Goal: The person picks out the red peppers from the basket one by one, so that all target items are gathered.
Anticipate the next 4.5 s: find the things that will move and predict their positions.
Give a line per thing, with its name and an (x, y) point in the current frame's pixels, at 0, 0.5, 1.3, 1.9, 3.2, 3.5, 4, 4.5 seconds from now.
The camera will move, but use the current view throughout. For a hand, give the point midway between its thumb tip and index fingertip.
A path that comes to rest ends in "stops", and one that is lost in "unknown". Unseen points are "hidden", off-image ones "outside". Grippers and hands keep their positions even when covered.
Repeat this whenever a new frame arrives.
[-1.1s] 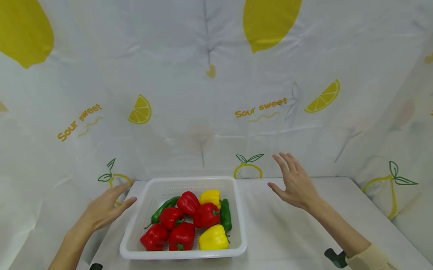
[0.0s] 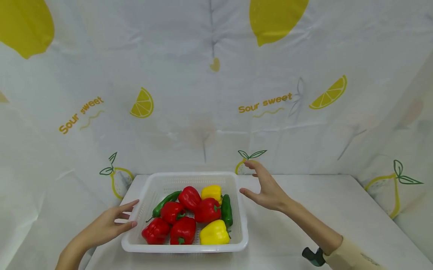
red bell pepper: (208, 211) (208, 211) (208, 211) (207, 211) (212, 205) (217, 194) (231, 181) (247, 177)
right hand: (248, 177) (224, 185) (208, 199) (209, 211) (213, 202) (221, 192) (236, 177) (250, 172)

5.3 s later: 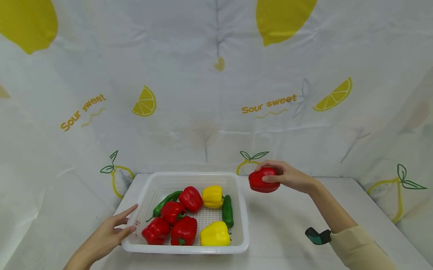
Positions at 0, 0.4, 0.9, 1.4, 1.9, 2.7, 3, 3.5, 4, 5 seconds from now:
red bell pepper: (264, 180) (268, 176) (276, 175) (280, 177) (283, 185) (280, 189) stops
right hand: (266, 177) (272, 174) (282, 172) (284, 171) (284, 180) (282, 184) (284, 184) (285, 183) (286, 180) (268, 170)

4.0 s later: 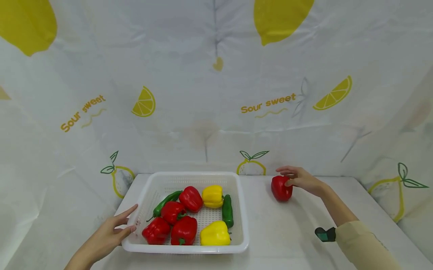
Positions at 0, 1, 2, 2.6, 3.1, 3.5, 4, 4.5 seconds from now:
right hand: (286, 179) (268, 169) (228, 166) (202, 177) (195, 191) (192, 197) stops

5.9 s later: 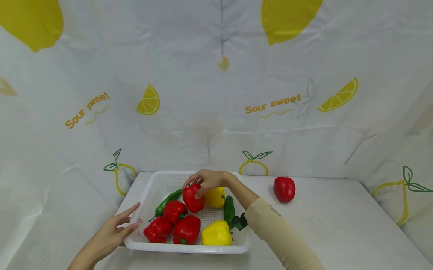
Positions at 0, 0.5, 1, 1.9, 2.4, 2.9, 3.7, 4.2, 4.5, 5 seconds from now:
red bell pepper: (194, 198) (195, 185) (207, 170) (241, 159) (260, 159) (278, 156) (301, 167) (306, 178) (306, 183) (305, 188)
right hand: (194, 196) (197, 181) (209, 164) (246, 150) (266, 151) (283, 155) (304, 167) (310, 178) (309, 183) (307, 188)

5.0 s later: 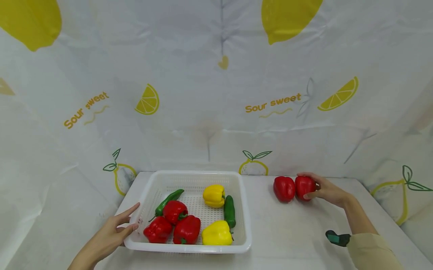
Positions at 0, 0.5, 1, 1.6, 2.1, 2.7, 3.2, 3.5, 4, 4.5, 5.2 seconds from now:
right hand: (307, 187) (306, 186) (308, 177) (294, 173) (277, 169) (250, 171) (224, 174) (208, 178) (188, 193) (181, 200) (175, 209)

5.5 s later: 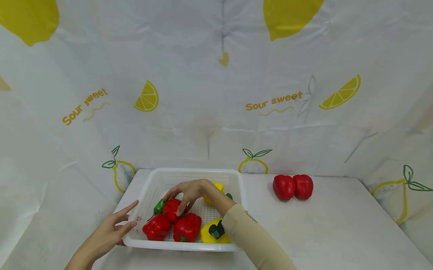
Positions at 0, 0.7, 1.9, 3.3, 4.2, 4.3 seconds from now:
red bell pepper: (173, 209) (177, 207) (198, 176) (249, 164) (265, 163) (266, 163)
right hand: (175, 210) (179, 207) (203, 172) (255, 162) (270, 160) (272, 161)

